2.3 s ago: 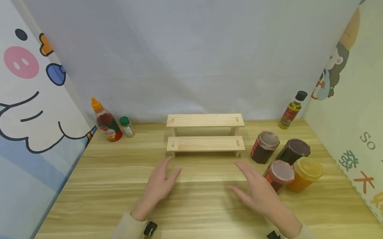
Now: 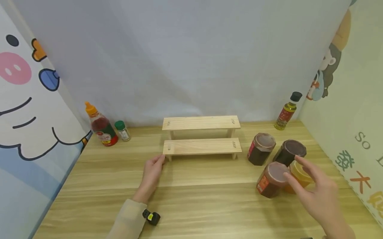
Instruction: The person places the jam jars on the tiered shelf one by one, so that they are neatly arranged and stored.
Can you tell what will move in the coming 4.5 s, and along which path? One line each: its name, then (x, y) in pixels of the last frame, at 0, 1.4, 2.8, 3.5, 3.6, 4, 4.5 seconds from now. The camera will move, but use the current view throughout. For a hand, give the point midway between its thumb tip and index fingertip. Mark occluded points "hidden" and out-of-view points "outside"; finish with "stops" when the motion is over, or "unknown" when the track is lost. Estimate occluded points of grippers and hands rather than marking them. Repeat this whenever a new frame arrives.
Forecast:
yellow jam jar: (299, 174) (299, 174) (301, 175) (302, 176) (303, 176) (314, 173) (323, 163)
right hand: (281, 163) (296, 166) (289, 172) (292, 171) (293, 171) (305, 166) (314, 157)

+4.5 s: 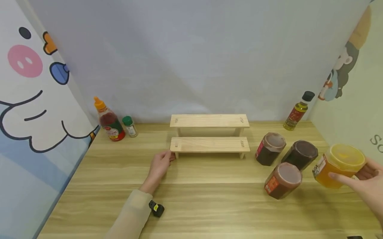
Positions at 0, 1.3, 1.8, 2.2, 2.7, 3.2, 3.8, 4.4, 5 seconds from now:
yellow jam jar: (338, 166) (295, 128) (269, 120) (246, 117) (236, 111) (217, 111) (198, 110) (192, 109) (189, 108)
right hand: (326, 159) (286, 125) (260, 118) (239, 115) (228, 109) (211, 110) (193, 109) (187, 107) (185, 107)

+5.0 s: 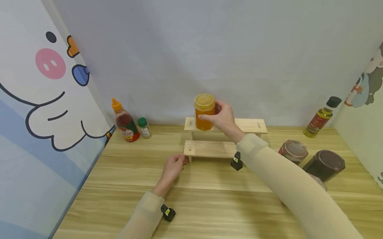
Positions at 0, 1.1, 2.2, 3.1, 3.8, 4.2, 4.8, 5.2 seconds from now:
red jam jar with orange label: (318, 204) (318, 204) (318, 204) (318, 204) (318, 204) (318, 204) (318, 204) (321, 196)
right hand: (200, 110) (224, 118) (258, 133) (288, 160) (307, 171) (306, 179) (300, 182) (295, 186)

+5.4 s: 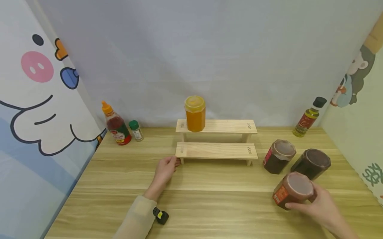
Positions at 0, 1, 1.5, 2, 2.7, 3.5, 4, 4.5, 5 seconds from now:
red jam jar with orange label: (293, 191) (293, 191) (291, 189) (289, 182) (285, 170) (272, 144) (262, 129) (254, 122) (244, 116)
right hand: (282, 186) (282, 188) (281, 186) (279, 178) (275, 168) (262, 144) (252, 130) (244, 123) (235, 117)

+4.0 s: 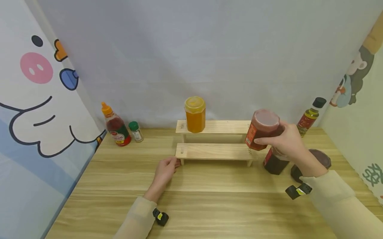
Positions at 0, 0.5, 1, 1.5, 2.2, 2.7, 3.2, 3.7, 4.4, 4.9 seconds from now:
red jam jar with orange label: (262, 129) (254, 122) (244, 116) (242, 115) stops
right hand: (252, 130) (244, 124) (235, 117) (233, 116) (232, 115) (232, 116) (236, 115) (247, 119) (257, 132) (270, 139)

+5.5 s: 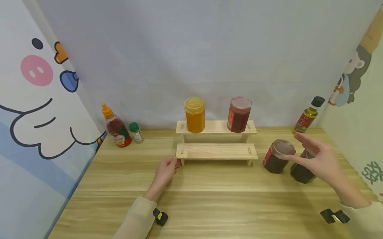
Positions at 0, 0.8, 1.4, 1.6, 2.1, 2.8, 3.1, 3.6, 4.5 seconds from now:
dark purple jam jar: (308, 167) (308, 167) (308, 167) (308, 167) (308, 167) (314, 168) (313, 169) (313, 169) (320, 164)
right hand: (283, 144) (304, 146) (309, 150) (309, 153) (306, 158) (302, 161) (300, 163) (300, 164) (307, 159)

